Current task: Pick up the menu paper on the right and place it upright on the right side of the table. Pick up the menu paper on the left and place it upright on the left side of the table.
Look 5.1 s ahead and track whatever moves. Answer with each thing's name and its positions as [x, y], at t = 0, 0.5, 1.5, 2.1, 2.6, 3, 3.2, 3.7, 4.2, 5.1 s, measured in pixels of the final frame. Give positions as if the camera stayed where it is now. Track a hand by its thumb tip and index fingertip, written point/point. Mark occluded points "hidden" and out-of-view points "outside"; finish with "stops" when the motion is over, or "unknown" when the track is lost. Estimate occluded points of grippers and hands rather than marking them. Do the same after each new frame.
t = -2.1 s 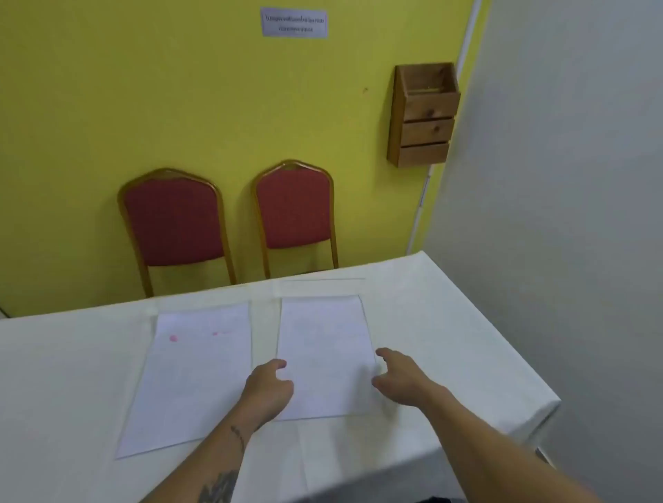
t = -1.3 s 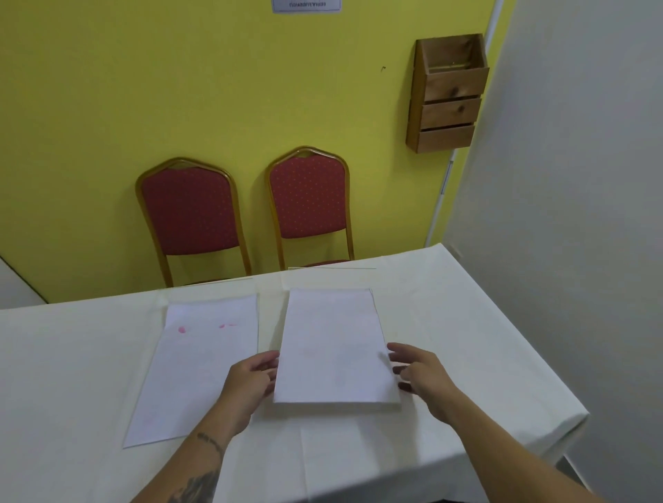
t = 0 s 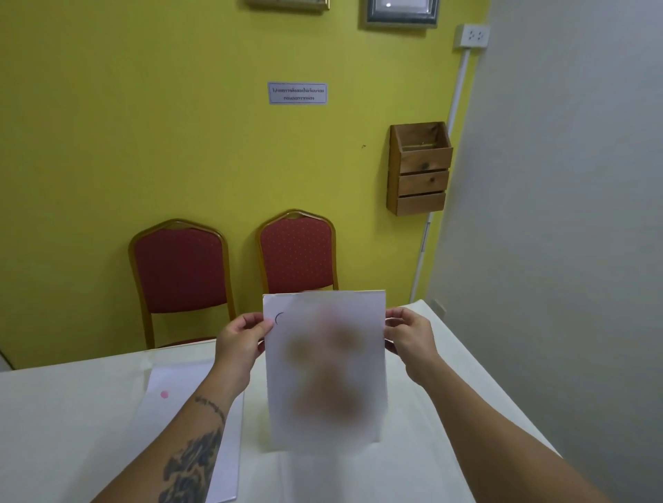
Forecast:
Chinese food menu in clear stand: [189, 425] [189, 425] [189, 425] [189, 425] [169, 404] [153, 387] [142, 379] [127, 398] [126, 404] [114, 393]
left hand: [272, 322]/[269, 321] [264, 339]/[264, 329] [83, 486]/[92, 461] outside/[109, 483] [57, 471]/[68, 445] [52, 399]/[49, 396] [39, 373]/[33, 373] [15, 364]/[14, 363] [21, 360]/[20, 359] [22, 408]/[23, 398]
right hand: [382, 334]/[379, 322] [377, 337]/[376, 327] [205, 456]/[218, 423] [209, 483]/[227, 448] [237, 439]/[219, 410] [212, 367]/[199, 365] [200, 336]/[188, 337] [182, 322]/[174, 323] [184, 342]/[181, 335] [177, 359]/[173, 347]

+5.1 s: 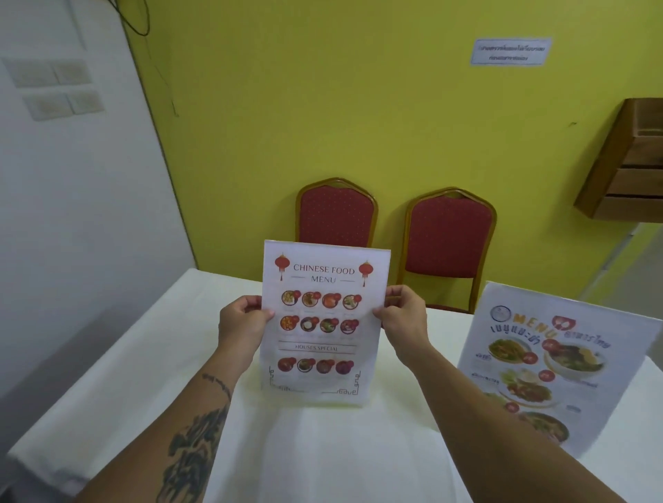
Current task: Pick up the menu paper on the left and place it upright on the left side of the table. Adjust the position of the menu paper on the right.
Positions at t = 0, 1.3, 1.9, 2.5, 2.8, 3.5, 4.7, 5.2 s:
Thai food menu in clear stand: [541, 379] [541, 379] [541, 379] [541, 379] [541, 379] [541, 379] [629, 343] [645, 337]
Chinese food menu in clear stand: [321, 323] [203, 254] [201, 252] [200, 255] [200, 255] [200, 255] hidden hidden
left hand: [269, 311]/[271, 304] [161, 253]/[159, 252] [155, 251]/[150, 246] [212, 264]/[216, 257] [309, 298]/[315, 290] [478, 337]/[477, 325] [567, 283]/[576, 283] [592, 280]/[598, 277]
right hand: [379, 313]/[379, 301] [247, 235]/[243, 228] [245, 242]/[251, 228] [314, 269]/[317, 250] [398, 326]/[396, 303] [638, 399]/[645, 379] outside outside

